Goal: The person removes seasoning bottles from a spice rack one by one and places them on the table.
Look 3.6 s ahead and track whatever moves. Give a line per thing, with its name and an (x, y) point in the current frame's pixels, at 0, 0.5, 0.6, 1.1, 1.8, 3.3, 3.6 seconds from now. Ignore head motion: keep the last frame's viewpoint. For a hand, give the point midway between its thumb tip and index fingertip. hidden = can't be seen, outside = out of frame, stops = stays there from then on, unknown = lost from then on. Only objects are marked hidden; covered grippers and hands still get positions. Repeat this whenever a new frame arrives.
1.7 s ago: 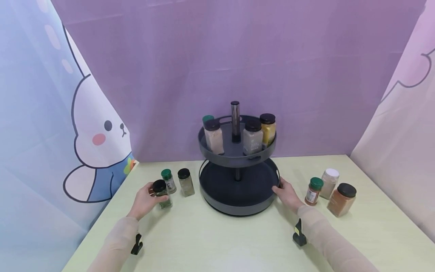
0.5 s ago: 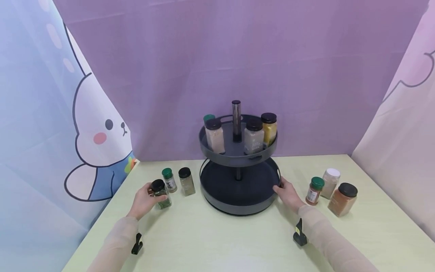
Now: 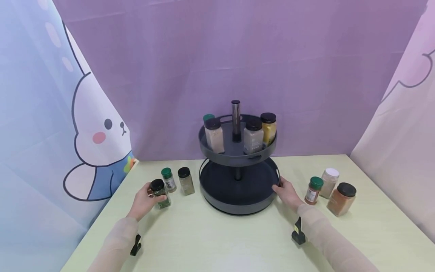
left hand: (159, 189) (158, 187) (158, 184) (169, 170) (193, 132) (199, 134) unknown
right hand: (274, 180) (275, 179) (276, 179) (284, 174) (276, 181) (283, 136) unknown

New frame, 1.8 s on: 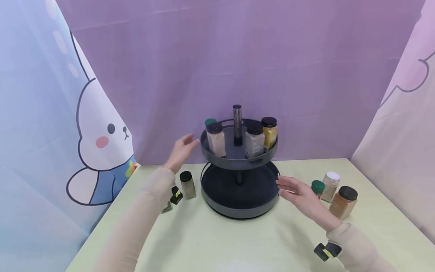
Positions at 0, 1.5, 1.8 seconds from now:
right hand: (277, 184) (283, 140) unknown

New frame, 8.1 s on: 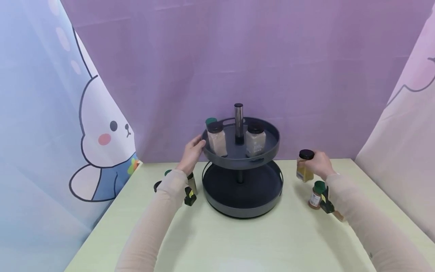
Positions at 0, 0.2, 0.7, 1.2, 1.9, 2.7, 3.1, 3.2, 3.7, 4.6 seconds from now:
black-lidded jar of yellow powder: (305, 165) (305, 168) (304, 174) (305, 177) (305, 178) stops
right hand: (302, 160) (303, 164) (303, 170) (303, 174) (304, 175) (305, 176) (305, 176) (305, 175) (298, 159) unknown

